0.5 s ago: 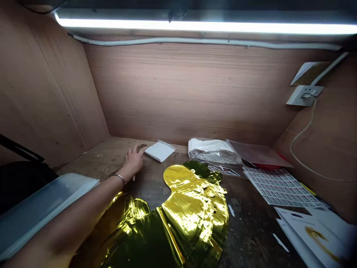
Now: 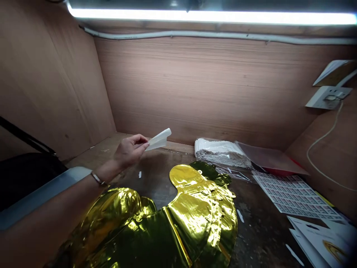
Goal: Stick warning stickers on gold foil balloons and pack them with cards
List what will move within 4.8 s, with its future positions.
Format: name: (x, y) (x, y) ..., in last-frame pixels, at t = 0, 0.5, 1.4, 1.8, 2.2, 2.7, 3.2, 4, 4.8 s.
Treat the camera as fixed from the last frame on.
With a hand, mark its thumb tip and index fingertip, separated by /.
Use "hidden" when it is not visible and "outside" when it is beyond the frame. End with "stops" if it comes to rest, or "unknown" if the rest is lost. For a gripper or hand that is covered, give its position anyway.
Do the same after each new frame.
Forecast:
white warning sticker sheet: (158, 140) outside outside outside outside outside outside outside outside

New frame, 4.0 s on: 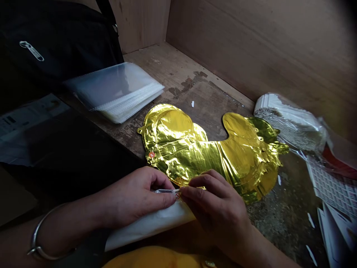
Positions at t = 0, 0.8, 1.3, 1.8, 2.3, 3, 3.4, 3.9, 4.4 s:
white warning sticker sheet: (159, 220) (161, 217) (175, 196) (162, 184) (161, 183) stops
small CE warning sticker: (179, 197) (180, 195) (170, 168) (161, 146) (159, 147) (159, 148) (158, 147) (158, 148) (160, 150)
left hand: (184, 200)/(177, 202) (180, 197)/(175, 201) (159, 190)/(163, 196) (151, 180)/(153, 184) (150, 178)/(153, 184) (150, 178)/(153, 184) (151, 177)/(153, 183) stops
right hand: (188, 195)/(181, 192) (190, 196)/(184, 193) (196, 162)/(197, 166) (166, 144)/(169, 153) (163, 146)/(165, 154) (162, 147)/(165, 154) (161, 146)/(164, 154) (161, 147)/(163, 155) (166, 152)/(167, 152)

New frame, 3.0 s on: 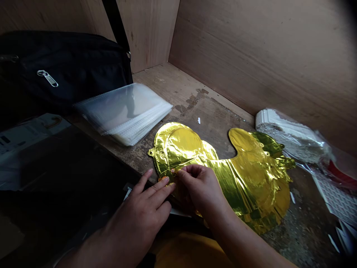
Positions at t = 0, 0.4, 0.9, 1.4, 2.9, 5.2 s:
white warning sticker sheet: (177, 212) (178, 212) (178, 212) (178, 213) (177, 219) (184, 214)
gold foil balloon: (223, 177) (223, 177) (223, 177) (223, 177) (232, 184) (215, 182)
left hand: (167, 207)/(169, 214) (168, 207)/(169, 213) (168, 206)/(171, 212) (169, 205)/(171, 210) (161, 215)/(162, 220) (175, 199)/(177, 206)
right hand: (177, 171)/(180, 179) (177, 170)/(181, 179) (176, 171)/(179, 180) (179, 174)/(180, 174) (172, 183)/(165, 180) (283, 162)/(282, 159)

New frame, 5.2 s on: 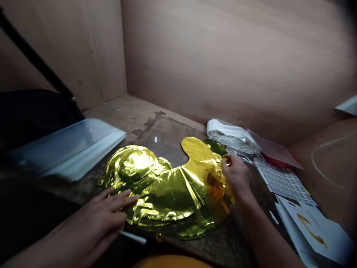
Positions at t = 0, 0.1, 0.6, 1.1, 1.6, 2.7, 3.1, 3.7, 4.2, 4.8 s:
white warning sticker sheet: (133, 237) (132, 239) (125, 253) (128, 256) outside outside outside outside (128, 249) (125, 236)
gold foil balloon: (173, 194) (176, 190) (167, 184) stops
small CE warning sticker: hidden hidden (127, 227) (128, 234) (125, 242) (125, 238) (122, 237) (123, 237) (124, 213) (124, 194)
right hand: (221, 161)/(222, 159) (212, 167)/(210, 162) (147, 225)/(153, 230) (149, 227)/(153, 231) (134, 232)/(128, 231) (142, 239)/(125, 238) (140, 231)/(128, 233) (138, 238)/(128, 237) (139, 187)/(144, 191) (125, 190)/(131, 198)

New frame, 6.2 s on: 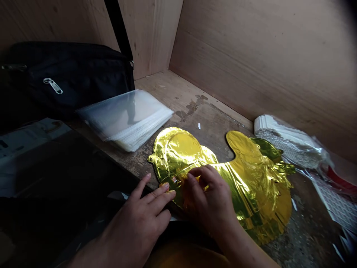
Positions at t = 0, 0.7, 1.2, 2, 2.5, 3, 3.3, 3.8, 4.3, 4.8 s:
small CE warning sticker: (175, 179) (175, 179) (175, 179) (175, 179) (175, 179) (175, 179) (175, 179) (175, 181) (176, 179) (181, 176)
left hand: (170, 220)/(168, 220) (170, 219)/(168, 223) (167, 216)/(170, 224) (163, 216)/(168, 222) (167, 221)/(170, 223) (169, 217)/(171, 219) (169, 215)/(171, 219) (169, 214)/(171, 219) (170, 213)/(172, 218) (169, 211)/(172, 215)
right hand: (191, 175)/(189, 178) (184, 177)/(180, 177) (198, 183)/(197, 188) (192, 186)/(189, 185) (187, 189)/(185, 185) (184, 192)/(181, 188) (188, 185)/(187, 181) (183, 181)/(181, 185) (183, 182)/(183, 187) (184, 179)/(189, 179)

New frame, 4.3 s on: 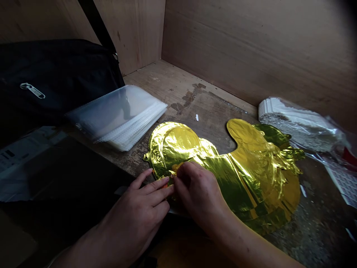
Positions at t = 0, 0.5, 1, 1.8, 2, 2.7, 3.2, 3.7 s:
white warning sticker sheet: (174, 212) (173, 212) hidden hidden hidden hidden (170, 220) (193, 230)
gold foil balloon: (222, 173) (222, 173) (222, 173) (222, 173) (222, 173) (222, 173) (222, 173) (231, 179)
left hand: (169, 210)/(170, 214) (168, 208)/(171, 211) (169, 209)/(170, 210) (170, 209)/(170, 212) (171, 210)/(172, 209) (170, 211)/(171, 211) (154, 218)/(162, 219) (168, 218)/(174, 219)
right hand: (180, 178)/(180, 183) (180, 175)/(185, 175) (175, 172)/(185, 173) (175, 175)/(179, 177) (176, 177)/(179, 177) (183, 192)/(176, 175) (179, 206)/(181, 185) (179, 175)/(180, 185)

